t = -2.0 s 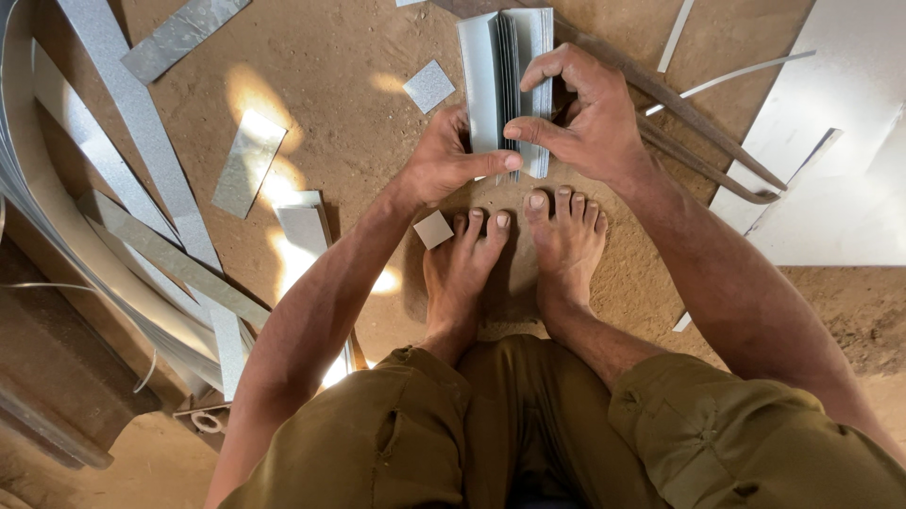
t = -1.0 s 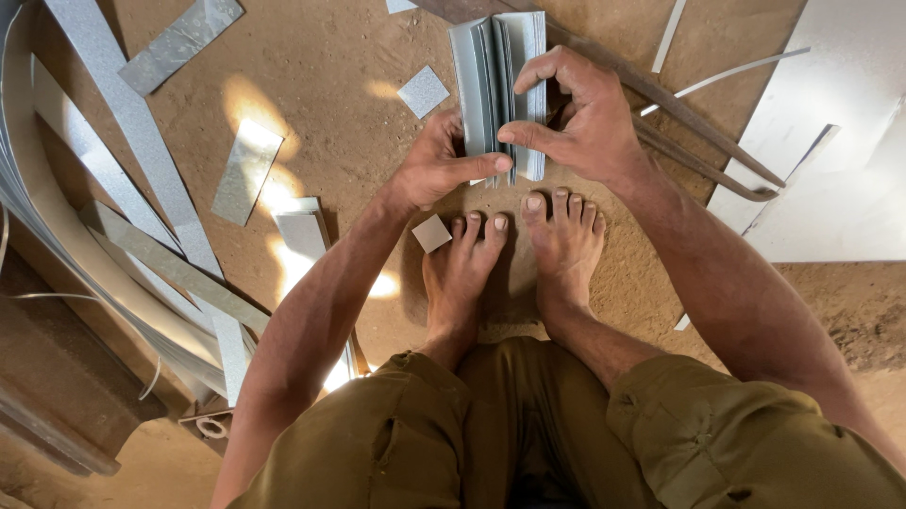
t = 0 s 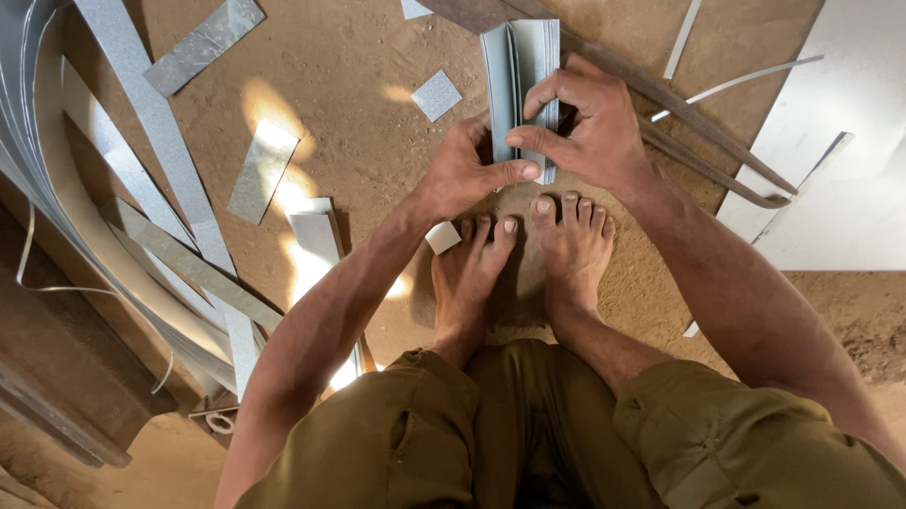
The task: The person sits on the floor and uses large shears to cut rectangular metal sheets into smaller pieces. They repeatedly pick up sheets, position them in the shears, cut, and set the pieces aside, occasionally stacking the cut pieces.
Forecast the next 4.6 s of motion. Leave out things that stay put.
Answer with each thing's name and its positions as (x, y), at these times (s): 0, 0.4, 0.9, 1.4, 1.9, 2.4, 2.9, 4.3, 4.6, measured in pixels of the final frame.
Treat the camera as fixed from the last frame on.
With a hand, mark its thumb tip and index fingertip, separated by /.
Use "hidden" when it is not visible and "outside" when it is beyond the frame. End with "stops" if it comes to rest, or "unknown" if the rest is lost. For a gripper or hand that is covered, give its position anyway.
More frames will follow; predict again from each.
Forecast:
thick stack of metal rectangles: (527, 96) (534, 97) (532, 97) (531, 96) (525, 97) (524, 109) (462, 123) (348, 269) (325, 299)
thin stack of metal rectangles: hidden hidden hidden hidden (502, 105) (391, 88) (373, 90) stops
left hand: (535, 173)/(533, 138) (523, 172)/(533, 112) (517, 167)/(532, 122) (516, 163)/(525, 130) (521, 162)/(530, 118) (416, 153)/(353, 78) (475, 122)/(452, 55) (360, 290)/(353, 282) (338, 321)/(315, 303)
right hand: (510, 141)/(532, 115) (513, 142)/(533, 117) (511, 141)/(534, 116) (510, 140)/(532, 114) (526, 118)/(558, 56) (529, 127)/(554, 86) (471, 135)/(486, 103) (485, 234)/(453, 178) (498, 208)/(475, 162)

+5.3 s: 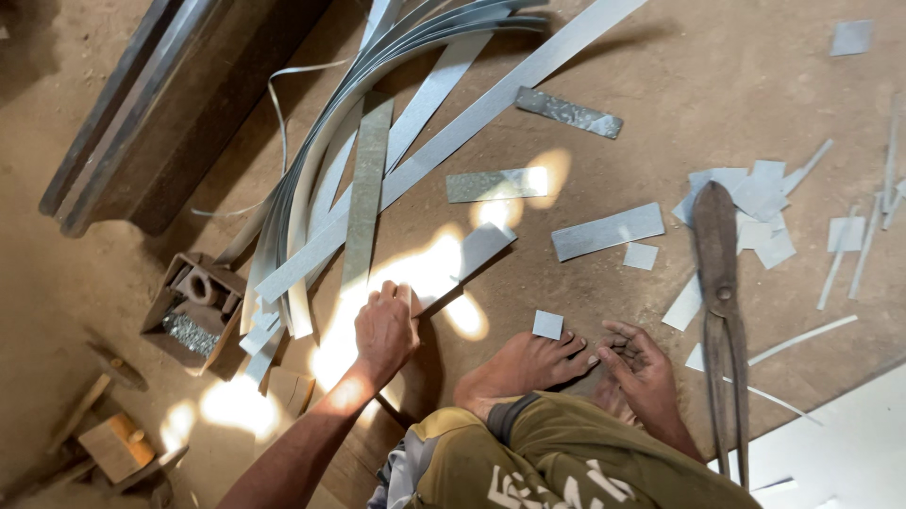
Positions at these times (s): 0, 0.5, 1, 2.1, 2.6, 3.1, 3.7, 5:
large rusty shears: (723, 300) (723, 300) (723, 300) (673, 303) (618, 303) (641, 312) stops
thin stack of metal rectangles: (607, 232) (607, 232) (607, 232) (597, 241) (645, 262) (644, 322) (532, 307) (567, 244)
dark mottled metal template strip: (568, 112) (573, 115) (585, 210) (576, 249) (634, 264) (622, 327) (507, 309) (545, 260)
small metal square: (640, 256) (640, 256) (640, 256) (640, 256) (640, 256) (640, 256) (640, 256) (613, 252)
left hand: (412, 316)/(403, 291) (550, 137)/(575, 107) (577, 220)/(585, 207) (590, 252)/(599, 219) (646, 265)/(669, 248) (629, 329)/(647, 305) (521, 309)/(527, 300) (556, 256)/(567, 248)
right hand: (602, 352)/(608, 324) (613, 359)/(619, 335) (645, 350)/(654, 327) (659, 453)/(688, 448) (586, 448)/(614, 432) (644, 339)/(634, 328) (728, 270)/(750, 235) (605, 294)/(603, 270)

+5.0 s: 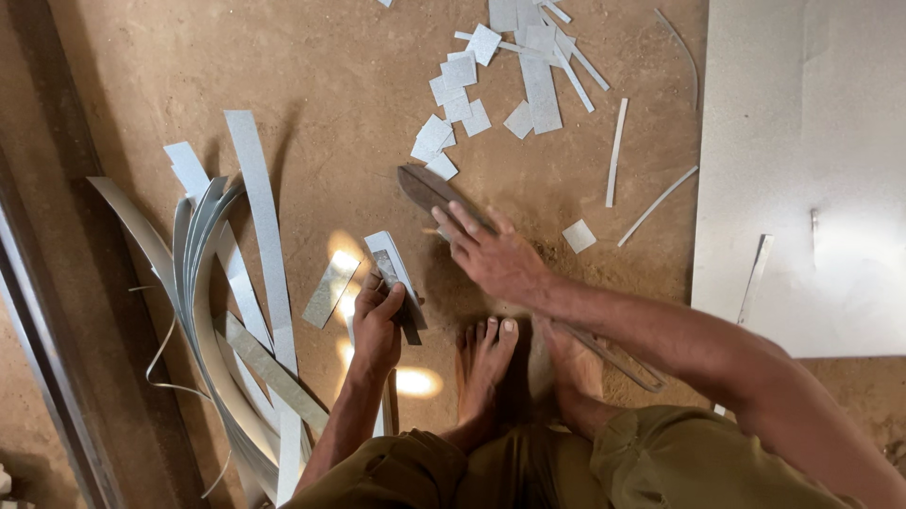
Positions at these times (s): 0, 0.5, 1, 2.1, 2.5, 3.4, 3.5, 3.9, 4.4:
thin stack of metal rectangles: (395, 271) (398, 269) (404, 269) (411, 269) (419, 270) (434, 272) (435, 273) (439, 271) (434, 263)
dark mottled metal template strip: (396, 296) (399, 293) (404, 293) (412, 295) (419, 294) (433, 297) (434, 298) (437, 296) (433, 285)
pile of small metal scraps: (474, 88) (474, 88) (474, 88) (474, 88) (474, 88) (480, 82) (480, 78) (482, 89) (517, 53)
small metal square: (442, 233) (486, 217) hidden hidden hidden hidden hidden hidden hidden
small metal square: (579, 236) (579, 236) (579, 236) (579, 236) (566, 210) hidden hidden hidden hidden
thin straight metal sliver: (616, 153) (616, 153) (616, 153) (616, 153) (616, 153) (544, 44) hidden hidden hidden
left hand: (399, 285)/(403, 271) (401, 282)/(404, 267) (407, 282)/(411, 268) (415, 283)/(417, 265) (423, 283)/(426, 268) (438, 285)/(441, 270) (438, 285)/(440, 269) (440, 283)/(443, 270) (439, 274)/(440, 260)
right hand: (471, 263)/(453, 250) (454, 289)/(468, 270) (507, 255)/(482, 213) (520, 202)/(505, 149) (593, 261)/(600, 234) (489, 153)/(513, 95) (492, 145)/(527, 83) (445, 187)/(421, 163) (510, 148)/(496, 127)

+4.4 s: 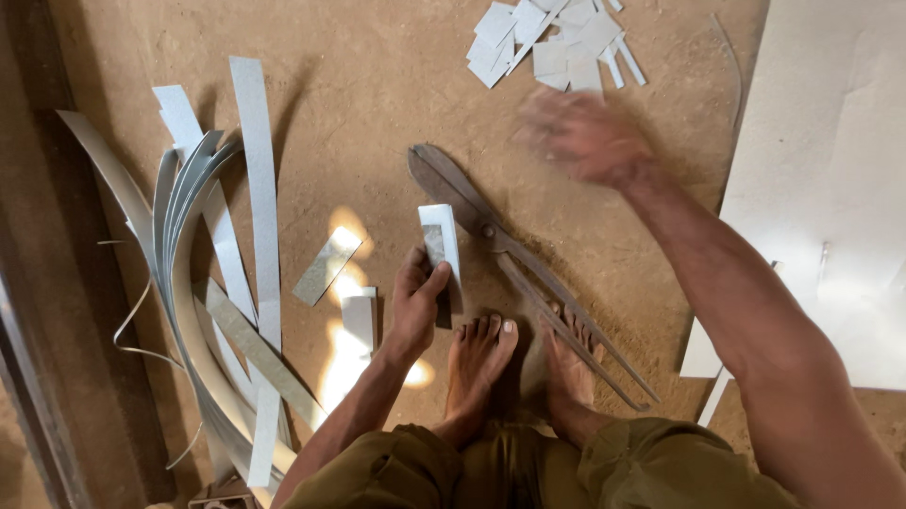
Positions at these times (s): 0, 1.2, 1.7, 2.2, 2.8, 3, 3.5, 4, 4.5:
large rusty shears: (498, 242) (498, 242) (498, 242) (498, 242) (498, 242) (498, 242) (498, 242) (500, 223) (517, 208)
thin stack of metal rectangles: (442, 252) hidden (508, 248) (544, 173) (543, 161) stops
dark mottled metal template strip: (437, 274) hidden hidden (469, 220) (461, 229) (489, 228) (486, 250) (411, 146) (390, 89)
light metal rectangle: hidden hidden hidden hidden (546, 160) (511, 214) (497, 244) (425, 137) (401, 81)
left hand: (445, 264)/(448, 249) (557, 239)/(553, 210) (484, 244)/(479, 214) (467, 226)/(460, 202) (457, 234)/(443, 205) (481, 237)/(466, 200) (479, 257)/(461, 226) (411, 160)/(396, 137) (368, 95)/(342, 76)
right hand: (536, 140)/(524, 116) (532, 297)/(543, 212) (527, 261)/(527, 215) (553, 174)/(555, 156) (565, 177)/(575, 153) (534, 234)/(531, 220) (510, 305)/(506, 237) (569, 325)/(595, 275) (612, 362)/(615, 337)

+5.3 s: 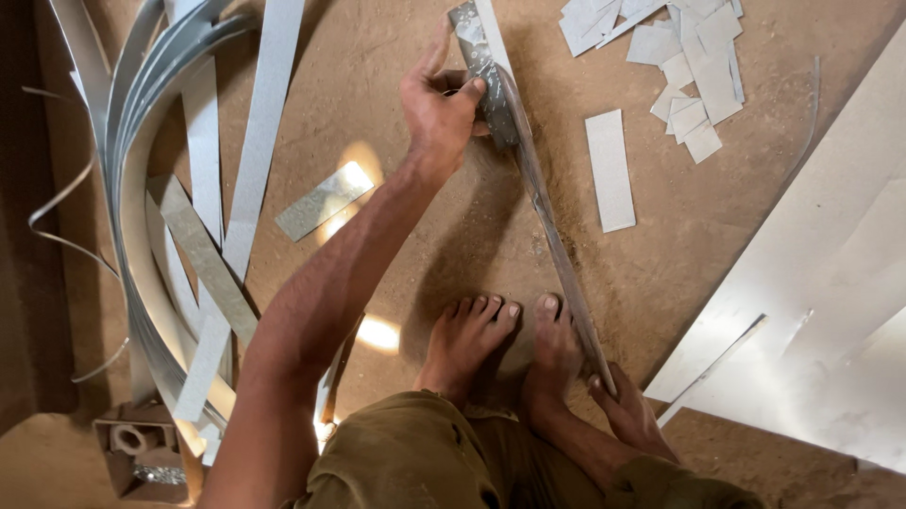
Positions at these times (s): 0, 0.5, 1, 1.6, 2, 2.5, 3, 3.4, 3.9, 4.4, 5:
large rusty shears: (544, 212) (542, 221) (521, 225) (542, 232) (542, 232) (542, 232) (542, 232) (542, 232) (524, 214) (547, 209) (545, 215)
dark mottled metal template strip: (483, 73) (506, 154) (425, 145) (413, 141) (420, 176) (523, 250) (507, 256) (510, 258) (439, 68) (471, 65) (486, 84)
light metal rectangle: (495, 49) (512, 150) (468, 143) (418, 135) (420, 155) stops
light metal rectangle: hidden hidden hidden (618, 159) (641, 172) (543, 253) (524, 253) (528, 257) (457, 63) (487, 60) (499, 63)
left hand: (477, 86)/(440, 23) (498, 153)/(466, 100) (421, 149)/(419, 99) (411, 160)/(400, 129) (415, 175)/(414, 164) (516, 253)/(515, 217) (500, 260)/(484, 207) (504, 260)/(492, 214) (417, 44)/(406, 29) (450, 53)/(418, 15) (481, 93)/(443, 35)
right hand: (587, 377)/(588, 373) (590, 380)/(593, 357) (576, 366)/(596, 358) (606, 179)/(643, 150) (660, 172)/(669, 163) (554, 246)/(552, 236) (517, 319)/(520, 259) (524, 319)/(531, 262) (592, 357)/(610, 348) (595, 376)/(602, 361) (590, 370)/(591, 365)

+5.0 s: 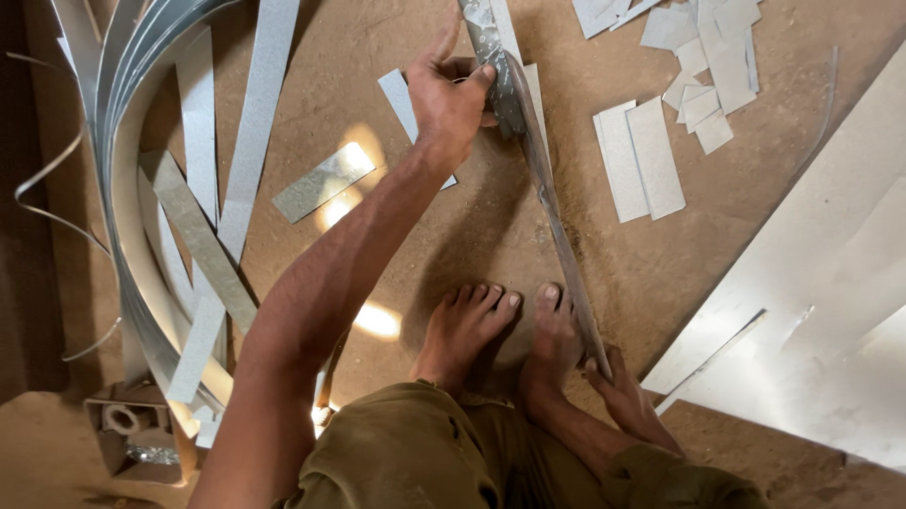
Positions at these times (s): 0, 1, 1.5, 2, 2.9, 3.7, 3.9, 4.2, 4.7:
large rusty shears: (548, 202) (525, 215) (545, 222) (545, 222) (545, 222) (533, 210) (530, 209) (550, 207) (549, 207)
dark mottled metal template strip: (493, 64) (442, 132) (416, 120) (400, 120) (507, 247) (437, 55) (444, 33) (441, 24) (495, 72)
light metal rectangle: (507, 42) (447, 131) hidden hidden (398, 147) stops
light metal rectangle: hidden hidden (647, 145) (612, 215) (524, 238) (460, 53) (464, 30) (459, 20) (509, 46)
left hand: (487, 73)/(449, 10) (435, 142)/(439, 115) (404, 153)/(396, 119) (392, 152)/(381, 116) (499, 246)/(488, 192) (427, 45)/(396, 1) outside outside (492, 88)/(456, 23)
right hand: (586, 361)/(588, 355) (570, 359)/(591, 366) (637, 176)/(673, 142) (619, 225)/(625, 207) (511, 309)/(541, 234) (578, 356)/(617, 327) (580, 360)/(617, 339) (579, 372)/(594, 361) (582, 373)/(585, 365)

